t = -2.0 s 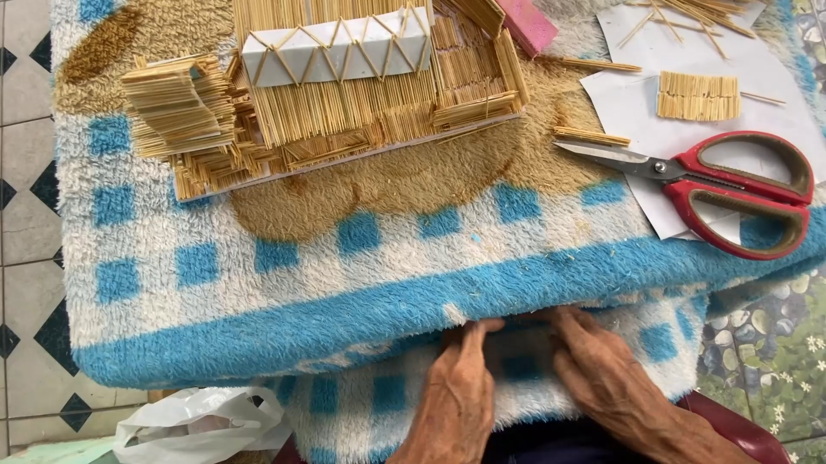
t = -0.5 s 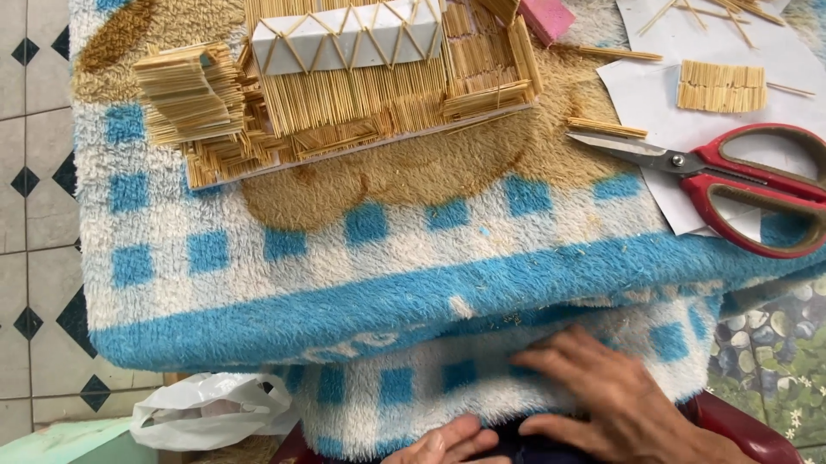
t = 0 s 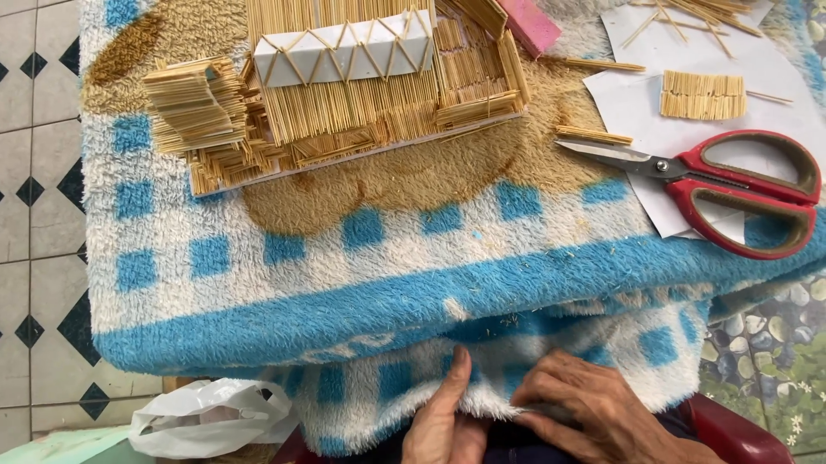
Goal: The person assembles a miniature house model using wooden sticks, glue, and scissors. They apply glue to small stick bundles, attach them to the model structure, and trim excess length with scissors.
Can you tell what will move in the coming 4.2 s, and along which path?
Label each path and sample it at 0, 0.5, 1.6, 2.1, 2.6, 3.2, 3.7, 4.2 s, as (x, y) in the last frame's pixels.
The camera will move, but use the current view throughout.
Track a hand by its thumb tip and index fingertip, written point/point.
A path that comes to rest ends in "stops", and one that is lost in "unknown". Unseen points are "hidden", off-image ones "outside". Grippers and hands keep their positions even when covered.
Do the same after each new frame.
left hand: (482, 336)/(527, 334) (484, 339)/(507, 337) (483, 368)/(487, 362) (492, 360)/(494, 354) (494, 359)/(496, 353) (495, 363)/(493, 354) (484, 370)/(483, 364) (470, 351)/(491, 336)
right hand: (524, 392)/(522, 373) (519, 343)/(511, 327) (539, 333)/(520, 321) (531, 333)/(519, 325) (526, 331)/(520, 327) (522, 330)/(522, 330) (531, 330)/(533, 332) (505, 342)/(505, 336)

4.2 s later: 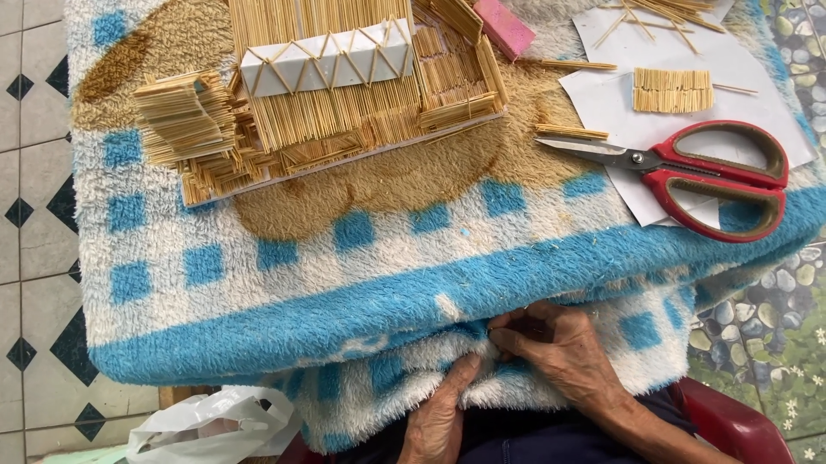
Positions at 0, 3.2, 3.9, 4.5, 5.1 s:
left hand: (459, 343)/(480, 328) (482, 433)/(483, 375) (463, 395)/(471, 376) (479, 390)/(480, 386) (478, 387)/(472, 382)
right hand: (493, 335)/(494, 329) (488, 348)/(479, 340) (517, 335)/(504, 317) (519, 337)/(510, 318) (544, 324)/(539, 320)

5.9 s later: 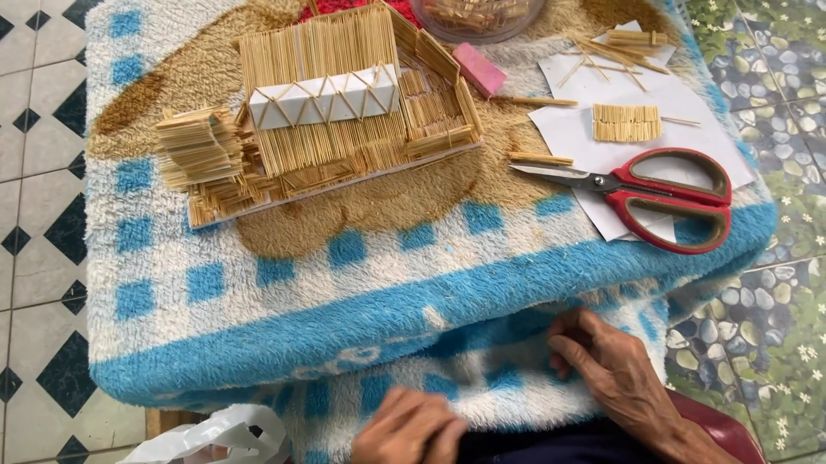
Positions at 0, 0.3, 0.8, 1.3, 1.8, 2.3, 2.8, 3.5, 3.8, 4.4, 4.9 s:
left hand: (462, 409)/(458, 429) (522, 394)/(501, 328) (623, 229)/(599, 220) (607, 115)/(595, 116) (505, 87)/(530, 76) (523, 106)/(541, 86) (546, 126)/(554, 103) (585, 150)/(574, 145) (574, 161)/(559, 163) (562, 159)/(555, 159) (568, 158)/(557, 166)
right hand: (555, 342)/(552, 339) (567, 358)/(564, 364) (708, 225)/(708, 217) outside outside (510, 191)/(510, 181) (554, 204)/(557, 202) (579, 223)/(588, 222) (582, 243)/(568, 242) (550, 255)/(542, 251) (554, 268)/(557, 257)

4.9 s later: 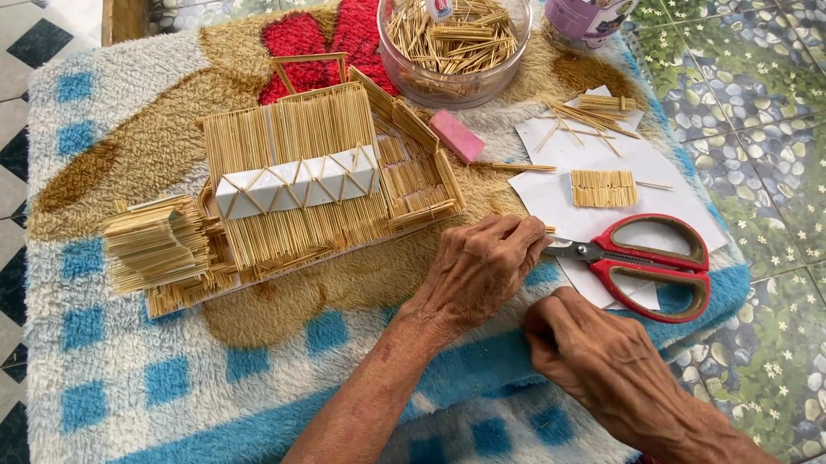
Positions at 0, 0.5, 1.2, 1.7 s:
left hand: (545, 237)/(534, 244) (545, 227)/(528, 246) (537, 215)/(541, 207) (531, 216)/(533, 212)
right hand: (536, 341)/(538, 330) (702, 39)/(718, 37) (613, 52)/(611, 41) (499, 331)/(486, 320)

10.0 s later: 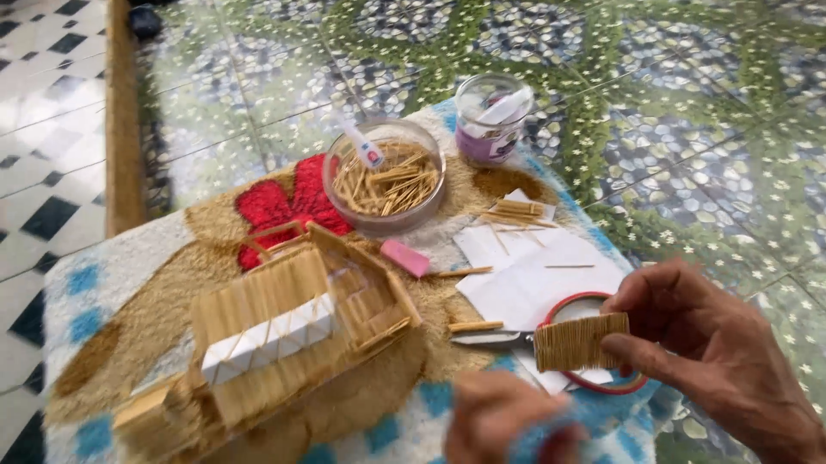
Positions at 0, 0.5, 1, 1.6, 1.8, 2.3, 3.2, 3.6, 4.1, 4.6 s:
small flat panel of glued wooden sticks: (581, 343) outside outside outside outside outside outside outside outside outside
left hand: (583, 421)/(568, 399) outside outside outside outside outside outside outside outside outside
right hand: (613, 343)/(620, 314) outside outside outside outside outside outside outside outside outside

